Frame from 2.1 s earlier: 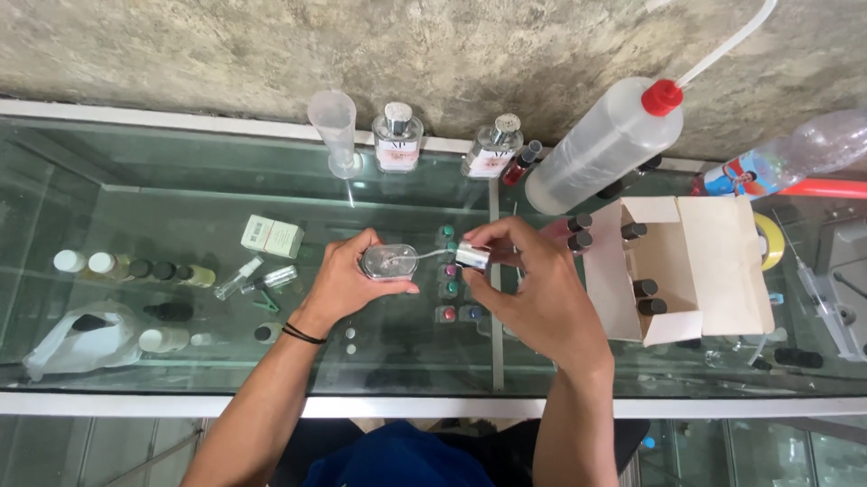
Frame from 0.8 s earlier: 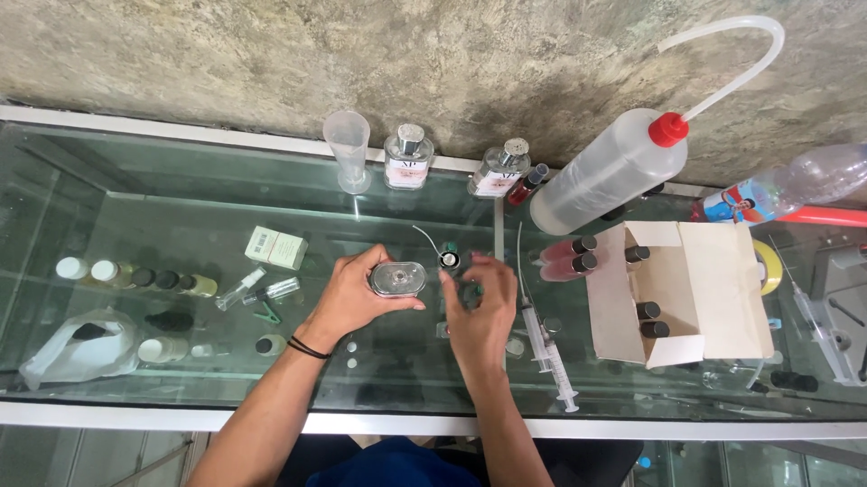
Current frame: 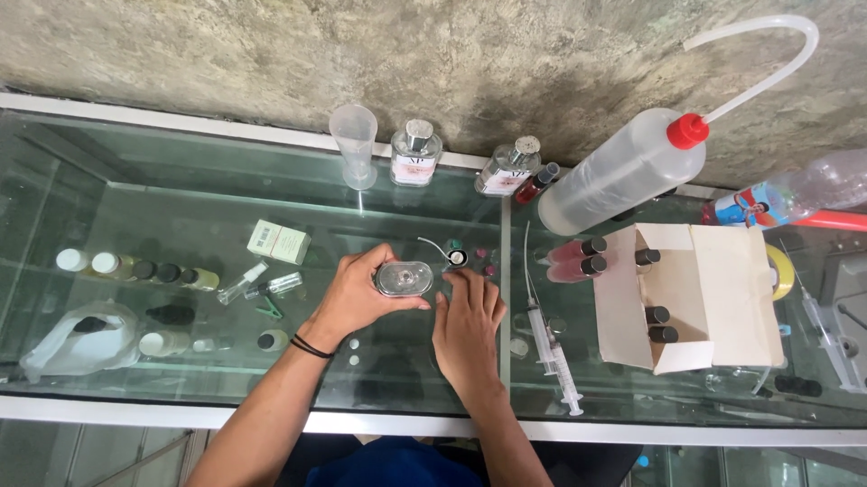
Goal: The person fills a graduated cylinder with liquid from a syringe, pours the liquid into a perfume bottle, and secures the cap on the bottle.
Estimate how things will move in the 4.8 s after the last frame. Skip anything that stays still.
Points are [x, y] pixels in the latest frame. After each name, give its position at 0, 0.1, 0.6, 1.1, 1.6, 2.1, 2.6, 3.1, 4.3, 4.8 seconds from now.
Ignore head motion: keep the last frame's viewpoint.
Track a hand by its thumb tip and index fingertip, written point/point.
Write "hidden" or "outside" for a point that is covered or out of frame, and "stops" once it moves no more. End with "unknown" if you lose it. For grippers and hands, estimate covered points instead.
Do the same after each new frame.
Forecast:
clear glass perfume bottle: [404, 279] [403, 279] [404, 283] [402, 284] [402, 284] [399, 284] [398, 286] [405, 296] [417, 300] [413, 303]
silver spray cap with dip tube: [457, 257] [456, 248] [451, 194] [458, 178] [464, 177] stops
plastic syringe with flexible tube: [539, 335] [539, 335] [539, 335] [539, 335] [539, 335] [538, 329] [536, 323] [529, 318] [598, 321] [456, 252]
left hand: [424, 305]/[394, 278] [423, 305]/[395, 278] [424, 307]/[394, 279] [423, 311]/[396, 280] [425, 311]/[398, 280] [426, 314]/[381, 275] [425, 321]/[372, 294] [432, 336]/[375, 303] [442, 330]/[388, 308] [447, 331]/[390, 308]
right hand: [442, 296]/[442, 283] [443, 284]/[444, 271] [440, 232]/[441, 213] [440, 216]/[444, 194] [442, 216]/[447, 193] [486, 266]/[489, 258] [524, 327]/[538, 304] [538, 295]/[520, 284] [565, 320]/[546, 293] [435, 276]/[434, 232]

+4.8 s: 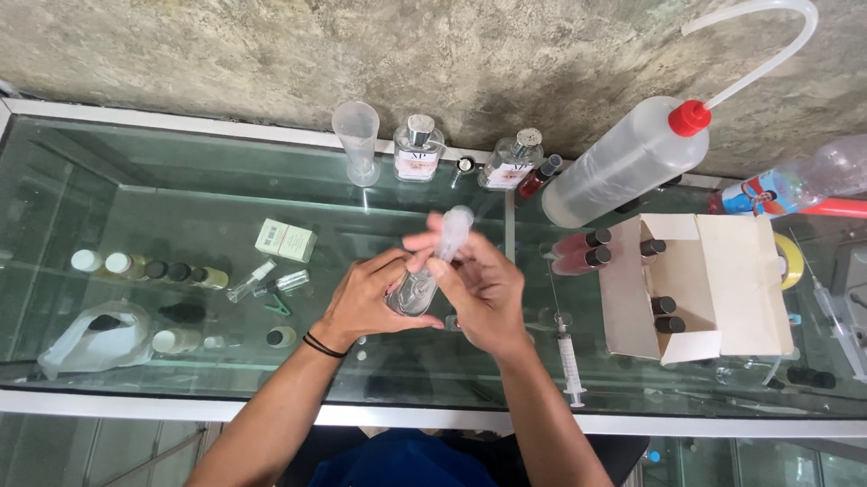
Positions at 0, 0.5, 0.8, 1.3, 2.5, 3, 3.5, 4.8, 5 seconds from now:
plastic syringe with flexible tube: [451, 237] [459, 236] [452, 236] [445, 233] [448, 217] [442, 216] [446, 218] [440, 228] [439, 229]
right hand: [432, 262]/[430, 218] [497, 214]/[454, 191] [482, 215]/[456, 210] [466, 212]/[469, 195] [467, 211]/[466, 181] [460, 214]/[461, 172] [465, 215]/[482, 153] [458, 240]/[463, 185] [460, 237]/[467, 181]

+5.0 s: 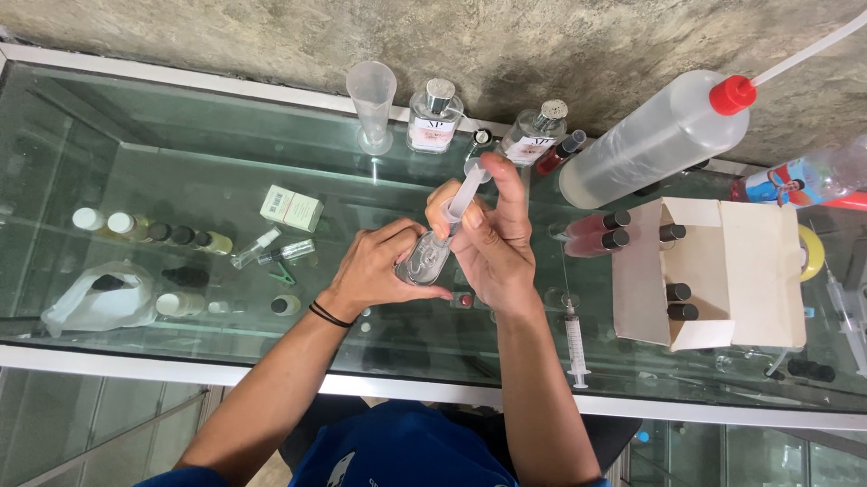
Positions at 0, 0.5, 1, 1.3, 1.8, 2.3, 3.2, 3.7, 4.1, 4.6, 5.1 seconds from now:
plastic syringe with flexible tube: [459, 202] [458, 201] [461, 195] [488, 205] [522, 225] [555, 219] [510, 228] [514, 221] [543, 218] [525, 222] [558, 231]
right hand: [477, 213]/[490, 152] [474, 210]/[482, 158] [476, 210]/[486, 163] [479, 233]/[504, 150] [490, 236]/[498, 195] [518, 226]/[538, 173] [450, 256]/[490, 209] [468, 233]/[496, 210] [490, 223]/[512, 199] [480, 229]/[503, 202] [508, 239]/[529, 210]

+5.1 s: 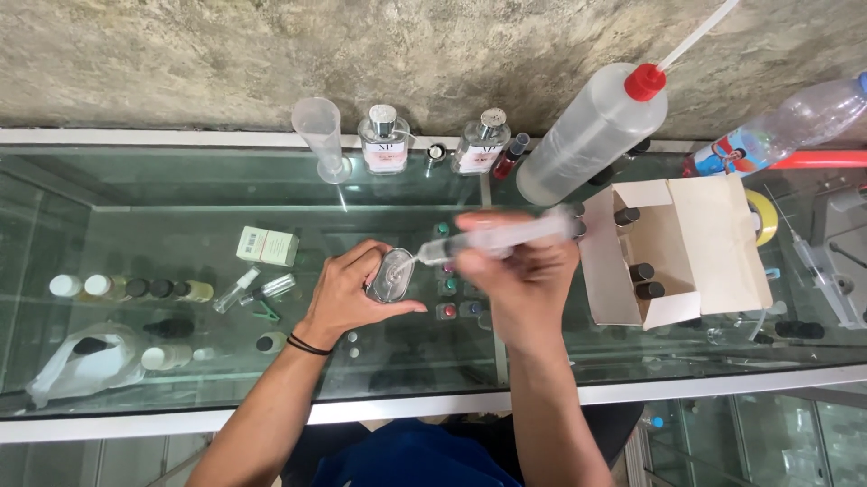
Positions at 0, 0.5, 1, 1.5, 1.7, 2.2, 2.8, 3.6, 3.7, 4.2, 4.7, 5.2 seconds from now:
clear glass perfume bottle: [392, 275] [391, 273] [390, 275] [386, 275] [386, 275] [385, 274] [390, 275] [387, 265] stops
silver spray cap with dip tube: [436, 153] [436, 153] [436, 153] [436, 153] [436, 153] [436, 153] [436, 153] [436, 153] [436, 153] [431, 157] [430, 229] [448, 269]
plastic syringe with flexible tube: [490, 239] [477, 245] [625, 303] [513, 321] [523, 313] [530, 320] [500, 274] [493, 321] stops
left hand: [424, 302]/[363, 289] [424, 300]/[363, 287] [426, 311]/[376, 275] [423, 313]/[371, 279] [423, 309]/[369, 280] [420, 303]/[372, 278] [425, 304]/[381, 274] [422, 294]/[365, 274] [413, 281]/[359, 279] [409, 278]/[358, 279] [409, 278]/[355, 277] [401, 273]/[359, 280]
right hand: [450, 253]/[467, 223] [476, 261]/[482, 233] [576, 365]/[594, 332] [513, 337]/[491, 320] [536, 326]/[508, 322] [511, 326]/[501, 308] [453, 320]/[449, 298] [474, 286]/[483, 260] [449, 258]/[469, 226] [417, 181]/[440, 142] [413, 239]/[439, 231] [441, 274]/[443, 256]

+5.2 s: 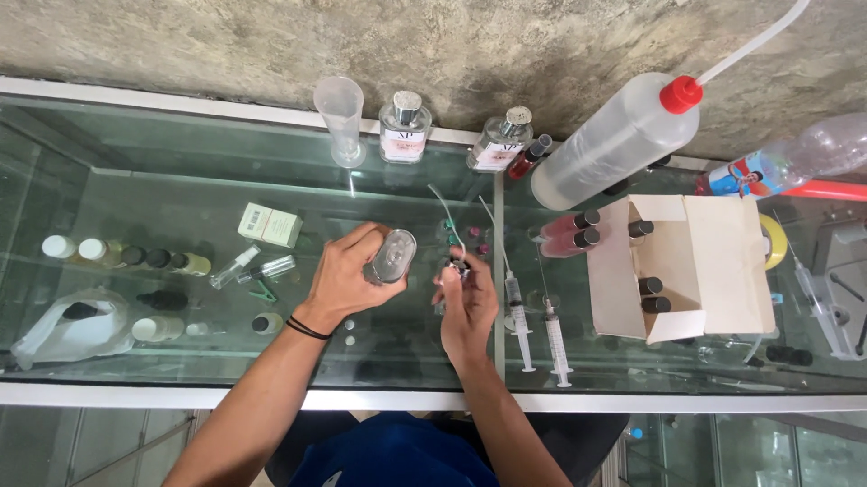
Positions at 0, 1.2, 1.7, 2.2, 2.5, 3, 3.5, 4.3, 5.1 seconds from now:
clear glass perfume bottle: [392, 256] [382, 241] [382, 241] [386, 243] [399, 266] stops
silver spray cap with dip tube: [458, 268] [482, 308] [483, 309] [478, 304] [437, 269] [432, 262] [427, 264] [413, 254] [405, 256]
left hand: [410, 268]/[368, 271] [389, 239]/[356, 259] [390, 238]/[358, 257] [393, 241]/[362, 259] [418, 268]/[382, 273] [422, 272]/[383, 277] [421, 273]/[381, 275] [415, 269]/[387, 266] [424, 285]/[392, 274]
right hand: [451, 273]/[453, 255] [480, 299]/[485, 291] [482, 302]/[488, 294] [465, 293]/[471, 284] [426, 269]/[446, 260] [420, 268]/[448, 259] [415, 272]/[433, 251] [413, 265]/[407, 246] [407, 270]/[399, 268]

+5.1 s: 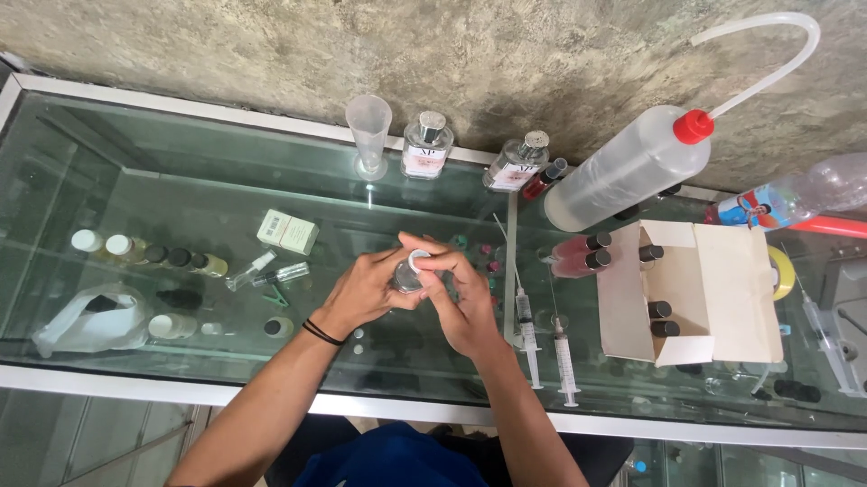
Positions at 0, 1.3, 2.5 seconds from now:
clear glass perfume bottle: [408, 276] [410, 283] [449, 241]
silver spray cap with dip tube: [420, 261] [423, 276] [460, 229]
left hand: [435, 292]/[404, 279] [430, 300]/[425, 269] [429, 297]/[411, 236]
right hand: [421, 275]/[413, 273] [432, 279]/[412, 233] [447, 261]/[447, 222]

